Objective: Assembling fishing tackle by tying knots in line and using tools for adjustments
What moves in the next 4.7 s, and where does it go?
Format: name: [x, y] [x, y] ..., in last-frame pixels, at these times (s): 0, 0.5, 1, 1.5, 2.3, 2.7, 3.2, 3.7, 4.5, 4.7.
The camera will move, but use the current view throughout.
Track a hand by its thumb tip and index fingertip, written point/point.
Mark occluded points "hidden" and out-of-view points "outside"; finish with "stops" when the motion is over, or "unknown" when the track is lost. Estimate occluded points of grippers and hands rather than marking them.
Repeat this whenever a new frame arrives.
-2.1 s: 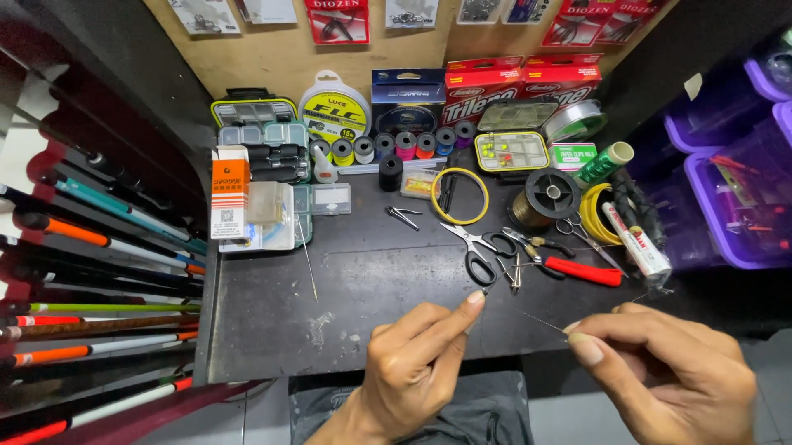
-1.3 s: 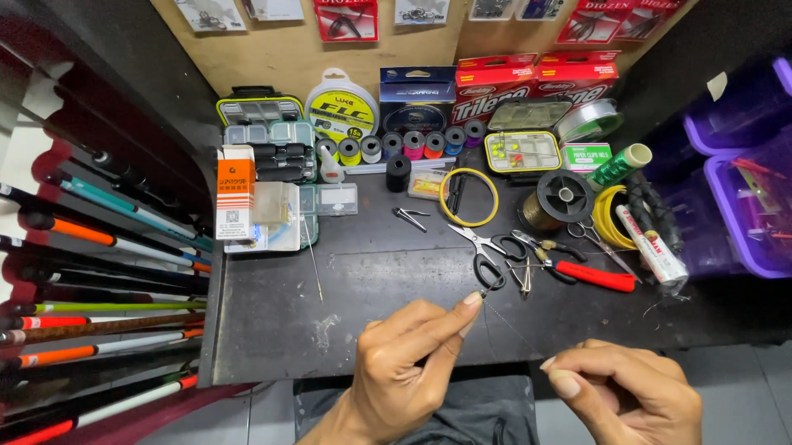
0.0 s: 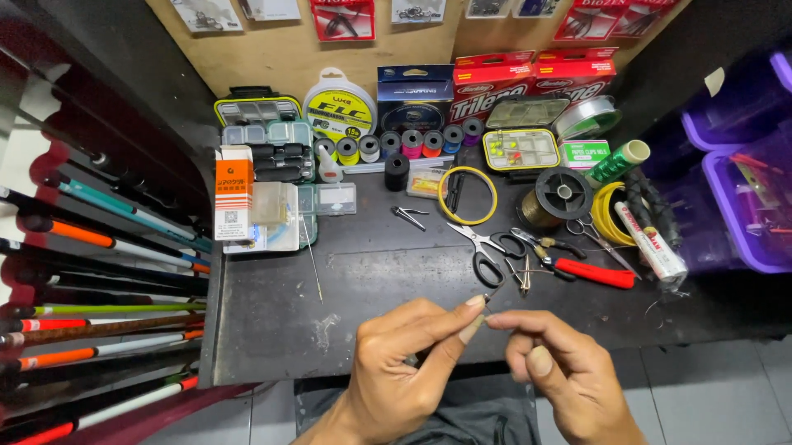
thin black rod tip piece: [485, 300] [489, 301] [492, 307] [487, 298] [488, 314] [484, 324] [485, 324] [487, 323] [473, 312] [473, 310]
thin dark line: [490, 316] [516, 327] [528, 327] [517, 328] [520, 328] [522, 332] [522, 333] [524, 332] [514, 326] [518, 326]
left hand: [469, 327]/[481, 306] [476, 330]/[486, 308] [477, 333]/[490, 312] [472, 325]/[483, 304] [468, 334]/[488, 309] [483, 348]/[484, 321] [484, 345]/[481, 344] [485, 345]/[483, 344] [470, 334]/[473, 333] [474, 331]/[475, 328]
right hand: [534, 356]/[493, 324] [560, 351]/[549, 356] [580, 343]/[574, 340] [564, 352]/[560, 351] [559, 348]/[558, 340] [560, 348]/[560, 343] [558, 348]/[558, 343] [559, 351]/[561, 345] [556, 348]/[559, 342] [569, 348]/[569, 345]

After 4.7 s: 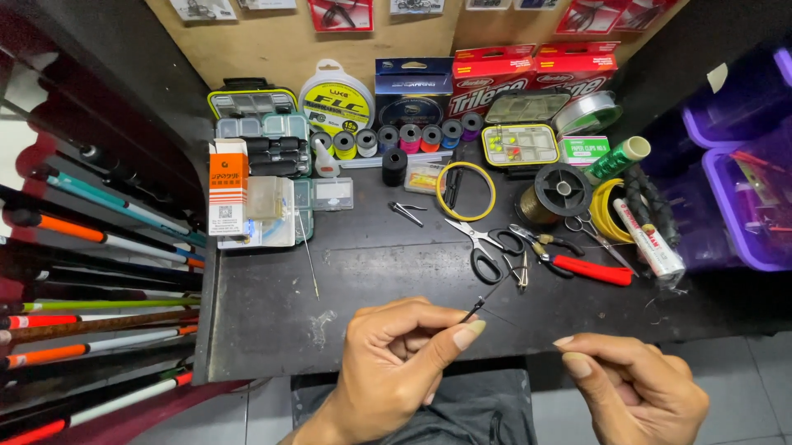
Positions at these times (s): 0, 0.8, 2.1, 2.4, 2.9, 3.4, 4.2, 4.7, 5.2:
thin black rod tip piece: [473, 310] [479, 317] [483, 320] [485, 322] [489, 323] [491, 318] [500, 311] [495, 299] [488, 286]
thin dark line: [517, 326] [523, 327] [523, 326] [526, 327] [527, 328] [526, 326] [528, 325] [525, 315] [514, 300]
left hand: [474, 332]/[475, 329] [473, 336]/[479, 338] [480, 342]/[475, 342] [481, 342]/[482, 342] [482, 343]/[487, 338] [481, 331]/[482, 320] [482, 330]/[493, 305] [478, 322]/[494, 298] [473, 309]/[486, 285]
right hand: [568, 348]/[568, 345] [567, 346]/[567, 340] [563, 346]/[563, 337] [564, 345]/[566, 336] [563, 347]/[565, 337] [562, 347]/[562, 338] [562, 345]/[561, 336] [559, 336]/[558, 327] [556, 327]/[548, 315]

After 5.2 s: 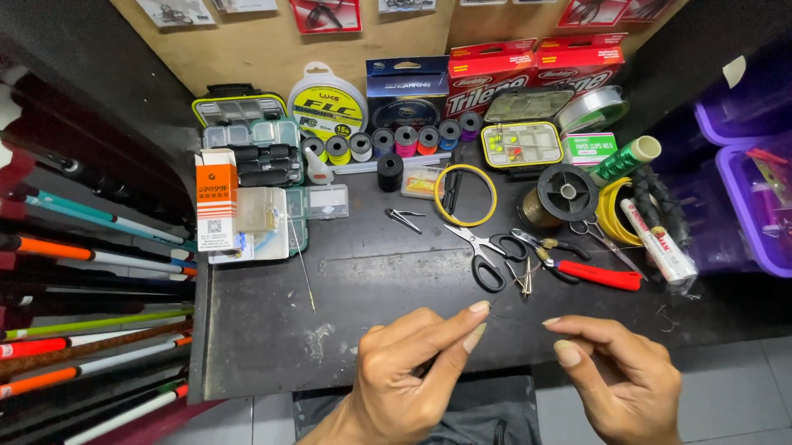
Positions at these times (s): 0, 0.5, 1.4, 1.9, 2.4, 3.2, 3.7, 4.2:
thin black rod tip piece: [488, 309] [477, 297] [489, 305] [493, 313] [499, 317] stops
thin dark line: [516, 319] [491, 312] [496, 316] [516, 328] [505, 326] [513, 336] stops
left hand: [472, 332]/[485, 309] [462, 322]/[473, 299] [478, 333]/[485, 307] [481, 341]/[490, 315] [484, 347]/[495, 320] stops
right hand: [561, 344]/[553, 330] [557, 339]/[548, 299] [513, 357]/[505, 308] [553, 352]/[542, 344] [555, 388]/[500, 299] [552, 353]/[534, 353] [557, 350]/[539, 351] [555, 348]/[533, 341]

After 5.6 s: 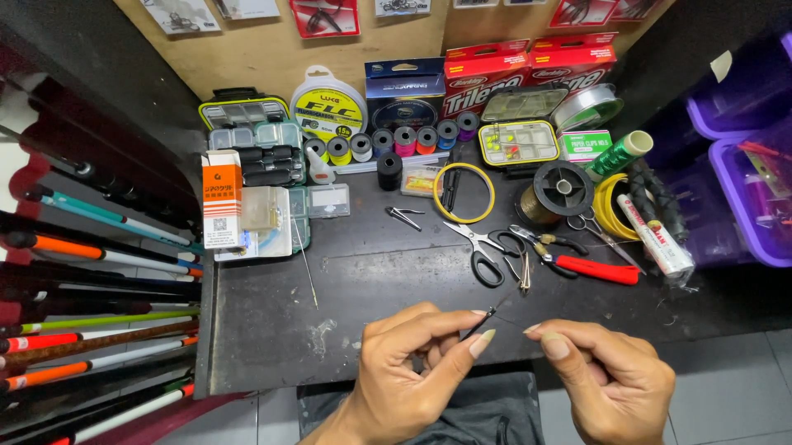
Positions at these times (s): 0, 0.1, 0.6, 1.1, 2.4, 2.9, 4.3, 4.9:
thin black rod tip piece: [480, 323] [480, 324] [484, 322] [481, 322] [486, 302] [484, 301] [494, 304] [496, 310]
thin dark line: [509, 324] [510, 324] [515, 324] [518, 324] [495, 314] [494, 317] [505, 301] [503, 316]
left hand: [484, 341]/[483, 318] [484, 343]/[483, 320] [476, 340]/[482, 323] [482, 338]/[479, 319] [459, 328]/[476, 305] [459, 326]/[477, 303] [464, 330]/[485, 308] [472, 340]/[489, 314]
right hand: [547, 336]/[536, 336] [546, 336]/[536, 336] [555, 338]/[544, 337] [562, 340]/[550, 336] [576, 324]/[517, 295] [510, 332]/[504, 334] [530, 302]/[515, 298] [543, 332]/[534, 255]

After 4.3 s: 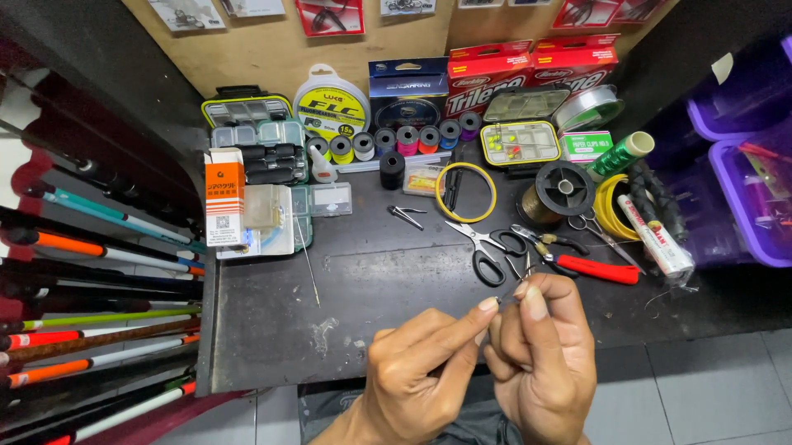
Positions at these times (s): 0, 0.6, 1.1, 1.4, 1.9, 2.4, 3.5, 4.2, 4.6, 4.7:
thin black rod tip piece: [499, 302] [501, 308] [506, 322] [506, 322] [508, 327] [505, 333] [505, 332] [516, 322] [509, 306] [516, 308]
thin dark line: [509, 299] [507, 314] [515, 321] [514, 321] [517, 325] [518, 328] [518, 326] [521, 321] [535, 280] [538, 284]
left hand: [468, 327]/[490, 305] [477, 337]/[494, 312] [486, 352]/[500, 316] [486, 350]/[501, 318] [489, 353]/[505, 317] [498, 353]/[501, 335] [500, 350]/[501, 340] [492, 346]/[506, 321] [486, 330]/[502, 309] [490, 334]/[509, 313]
right hand: [534, 300]/[519, 296] [547, 329]/[538, 253] [551, 335]/[541, 256] [550, 334]/[542, 258] [553, 334]/[544, 260] [554, 336]/[543, 261] [553, 330]/[543, 257] [552, 331]/[544, 257] [600, 342]/[567, 257] [634, 352]/[544, 259]

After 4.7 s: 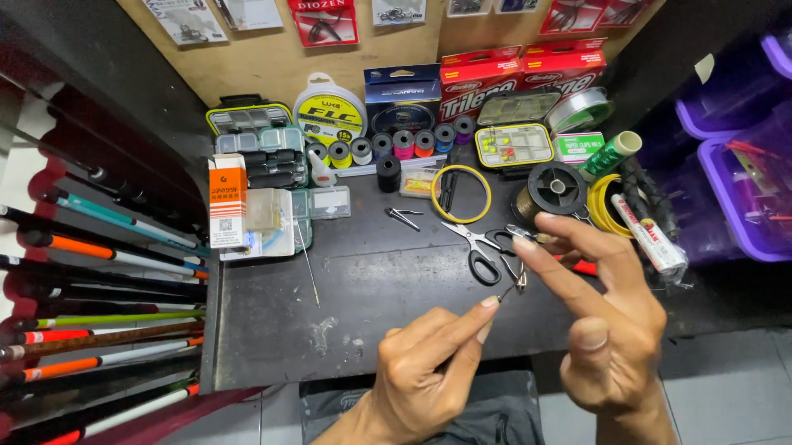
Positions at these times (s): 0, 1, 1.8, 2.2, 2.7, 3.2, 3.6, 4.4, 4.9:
thin black rod tip piece: [499, 299] [510, 312] [480, 296] [476, 297] [478, 299] [476, 301] [478, 309] [477, 324] [481, 324]
thin dark line: [517, 274] [529, 283] [487, 302] [491, 309] [499, 314] [496, 313] [500, 314] [507, 328] [509, 326]
left hand: [476, 325]/[492, 303] [489, 338]/[504, 317] [465, 325]/[474, 300] [463, 325]/[470, 301] [464, 328]/[472, 301] [460, 329]/[472, 301] [459, 329]/[479, 304] [480, 344]/[475, 344] [478, 345]/[481, 346]
right hand: [598, 331]/[523, 250] [560, 255]/[555, 262] [560, 324]/[475, 275] [529, 326]/[514, 324] [531, 331]/[529, 325] [521, 330]/[523, 321] [520, 329]/[524, 317] [541, 344]/[535, 336] [537, 337]/[537, 331]

